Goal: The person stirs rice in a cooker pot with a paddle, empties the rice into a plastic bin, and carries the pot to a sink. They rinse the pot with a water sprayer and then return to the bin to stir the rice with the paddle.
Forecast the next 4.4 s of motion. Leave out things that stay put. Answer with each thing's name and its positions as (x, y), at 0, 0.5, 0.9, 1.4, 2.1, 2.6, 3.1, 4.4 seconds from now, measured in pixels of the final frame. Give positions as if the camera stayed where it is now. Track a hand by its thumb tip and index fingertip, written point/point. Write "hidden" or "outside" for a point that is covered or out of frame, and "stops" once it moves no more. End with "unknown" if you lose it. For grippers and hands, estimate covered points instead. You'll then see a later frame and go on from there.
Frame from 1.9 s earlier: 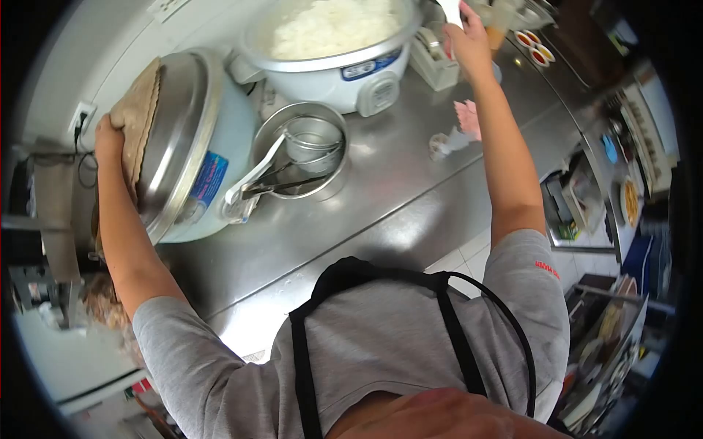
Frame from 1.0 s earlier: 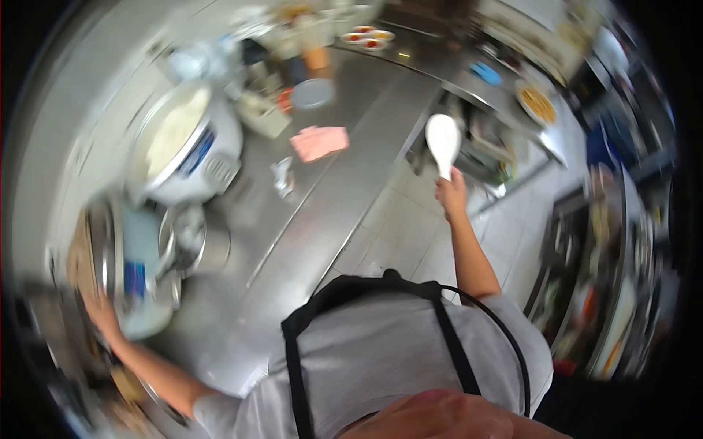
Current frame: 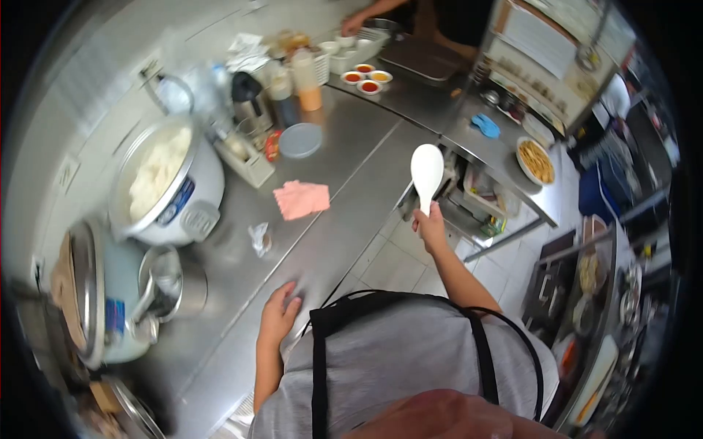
white rice paddle: (426, 175) (487, 139) (473, 110) (454, 95) (226, 80) (171, 104) (158, 60) (399, 116)
metal rice cooker inner pot: (156, 176) (156, 176) (156, 176) (156, 176) (156, 176) (155, 177) (128, 156) (341, 185)
pink cloth: (301, 200) (301, 200) (296, 201) (288, 219) (127, 256) (127, 233) (81, 218) (248, 229)
blue cloth: (484, 125) (484, 125) (484, 125) (434, 114) (216, 126) (202, 128) (167, 82) (431, 161)
cooked white rice: (158, 172) (158, 172) (158, 172) (158, 172) (158, 172) (158, 179) (128, 154) (346, 188)
left hand: (296, 301)/(290, 286) (316, 207)/(303, 184) (321, 196)/(307, 193) (269, 207)/(278, 194) (100, 252)/(110, 246) (116, 220)/(121, 224) (74, 208)/(77, 204) (262, 214)/(256, 210)
right hand: (415, 211)/(419, 205) (476, 163)/(479, 162) (480, 128)/(482, 124) (447, 111)/(441, 109) (217, 105)/(214, 110) (177, 125)/(181, 120) (155, 82)/(158, 74) (420, 146)/(412, 141)

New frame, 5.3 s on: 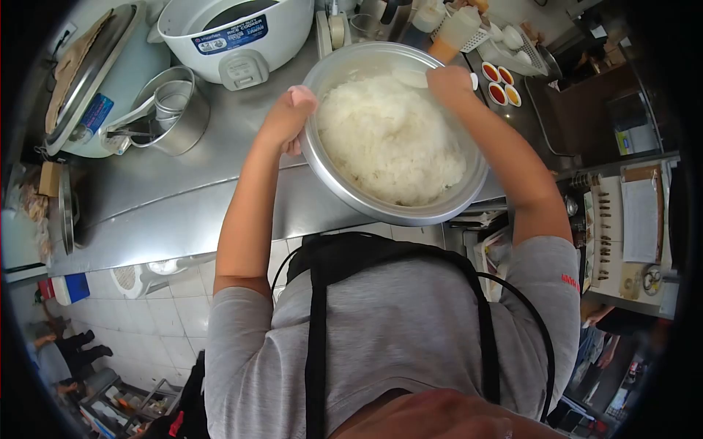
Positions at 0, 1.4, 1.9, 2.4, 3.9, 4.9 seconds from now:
white rice paddle: (417, 78) (377, 85) (405, 123) (424, 91) (519, 324) outside
metal rice cooker inner pot: (393, 134) (385, 123) (389, 128) (389, 127) (475, 240) (530, 395)
pink cloth: (302, 101) (312, 67) (312, 67) (312, 65) (472, 145) (561, 359)
blue cloth: hidden hidden (490, 117) (490, 117) (513, 323) outside
cooked white rice: (390, 139) (381, 139) (381, 137) (383, 141) (468, 241) (524, 393)
left hand: (310, 103)/(312, 106) (319, 72)/(316, 69) (320, 72)/(314, 70) (318, 69)/(315, 71) (486, 151)/(485, 148) (562, 362)/(560, 363)
right hand: (437, 82)/(435, 83) (397, 86)/(401, 88) (447, 127)/(427, 117) (445, 102)/(434, 91) (498, 320)/(500, 312) outside/(499, 438)

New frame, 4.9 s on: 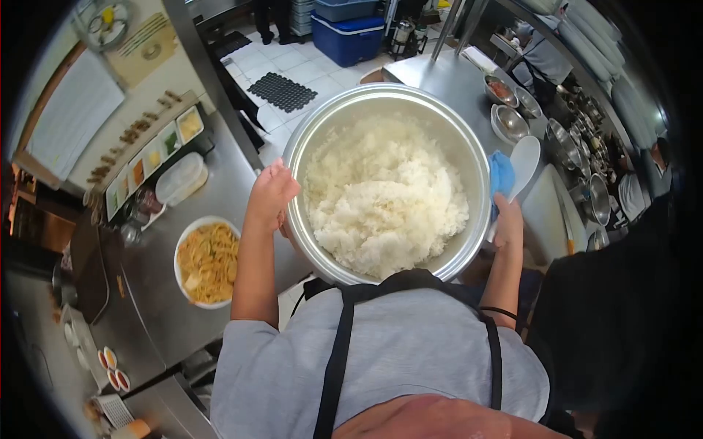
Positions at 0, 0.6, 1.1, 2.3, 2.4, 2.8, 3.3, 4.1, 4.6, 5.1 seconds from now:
white rice paddle: (522, 170) (405, 37) (356, 11) (334, 7) (336, 6) (369, 20) (371, 3) outside outside outside
metal rice cooker inner pot: (387, 184) (335, 73) (292, 29) outside outside outside outside stops
pink cloth: (281, 178) (260, 92) (241, 35) outside outside outside outside outside stops
blue cloth: (500, 176) (395, 43) (344, 12) (327, 2) (330, 1) (357, 14) (355, 10) hidden hidden hidden
cooked white rice: (384, 203) (336, 95) (294, 46) (299, 7) (303, 4) outside outside outside outside outside
left hand: (286, 169)/(294, 167) (263, 87)/(264, 84) (244, 31)/(245, 32) outside outside outside outside outside stops
right hand: (497, 194)/(493, 185) (399, 55)/(394, 55) (347, 22)/(345, 24) (327, 9)/(325, 12) (329, 8)/(328, 10) (360, 21)/(361, 23) (366, 4)/(370, 7) outside outside outside

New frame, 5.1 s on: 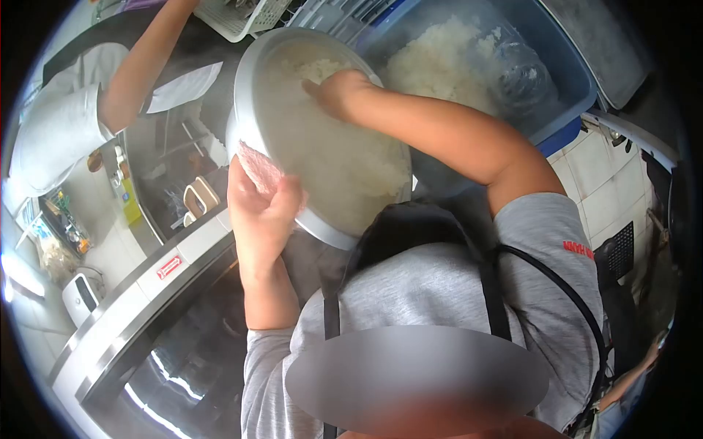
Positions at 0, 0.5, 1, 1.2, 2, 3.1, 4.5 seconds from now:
white rice paddle: (311, 88) (335, 47) (361, 64) (377, 76) hidden (267, 91) hidden
metal rice cooker inner pot: (319, 140) (318, 136) (300, 132) (300, 127) (320, 123) (295, 149) (296, 146)
pink cloth: (261, 171) (255, 170) (264, 175) (266, 169) (261, 182) (248, 209) (259, 201)
cooked white rice: (368, 148) (362, 142) (363, 140) (444, 82) stops
left hand: (289, 169)/(271, 139) (285, 176)/(268, 146) (291, 183)/(273, 150) (287, 177)/(273, 150) (281, 176)/(265, 146) (268, 205)/(256, 183) (275, 200)/(263, 174)
right hand: (340, 101)/(315, 86) (301, 76)/(274, 73) (355, 97)/(343, 91) (366, 104)/(357, 97) (311, 103)/(293, 95) (289, 110)/(279, 102) (346, 140)/(338, 130)

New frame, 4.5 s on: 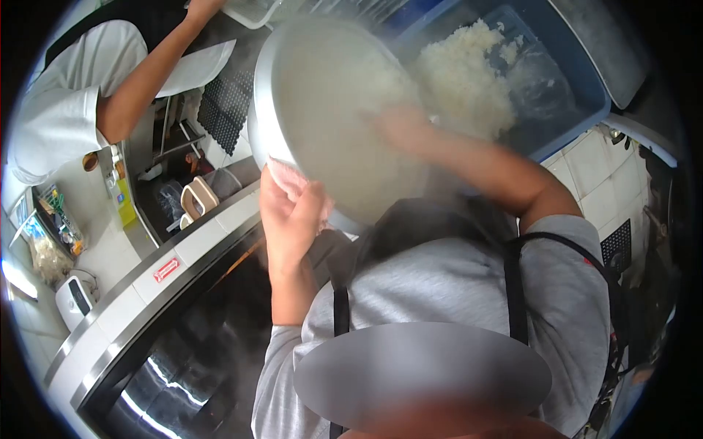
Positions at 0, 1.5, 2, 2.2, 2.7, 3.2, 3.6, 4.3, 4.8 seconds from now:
white rice paddle: hidden hidden hidden (381, 23) hidden hidden hidden (437, 94) (435, 67)
metal rice cooker inner pot: (338, 125) (346, 99) (336, 98) (342, 93) (332, 85) (344, 82) (357, 88) (362, 85) (349, 71)
pink cloth: (294, 183) (338, 153) (324, 158) (337, 154) (324, 147) (330, 144) (333, 149) (335, 147) (322, 141)
left hand: (313, 182)/(299, 154) (361, 161)/(343, 137) (350, 158)/(334, 128) (362, 156)/(344, 128) (354, 150)/(333, 141) (361, 147)/(334, 131) (361, 149)/(343, 126) (365, 148)/(349, 123) (351, 138)/(336, 127)
right hand: (370, 132)/(360, 122) (339, 43)/(323, 30) (403, 68)/(404, 63) (334, 40)/(333, 34) (338, 52)/(335, 47) (413, 56)/(401, 48) (415, 183)/(396, 183) (458, 112)/(448, 90) (381, 47)/(375, 42)

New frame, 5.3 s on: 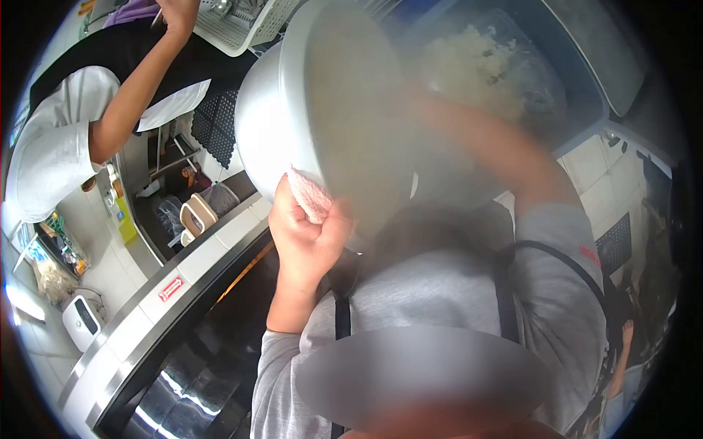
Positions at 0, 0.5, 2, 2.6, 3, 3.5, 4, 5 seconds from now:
white rice paddle: (419, 61) (414, 34) (460, 94) (451, 96) (444, 98) (419, 114) (436, 105) (392, 123)
metal rice cooker inner pot: (326, 121) (323, 132) (329, 145) (327, 143) (322, 139) (320, 141) (325, 139) (351, 124)
pink cloth: (310, 196) (303, 204) (303, 215) (325, 225) (311, 226) (319, 228) (305, 226) (282, 207)
left hand: (343, 190)/(324, 171) (334, 200)/(319, 179) (333, 209)/(314, 181) (356, 228)/(341, 206) (345, 228)/(330, 209) (349, 230)/(336, 213) (339, 224)/(322, 206) (273, 184)/(269, 161)
right hand: (387, 112)/(378, 107) (349, 53)/(343, 47) (422, 129)/(417, 125) (392, 130)/(394, 130) (415, 119)/(419, 120) (380, 133)/(382, 133) (383, 126)/(383, 120) (411, 110)/(410, 106)

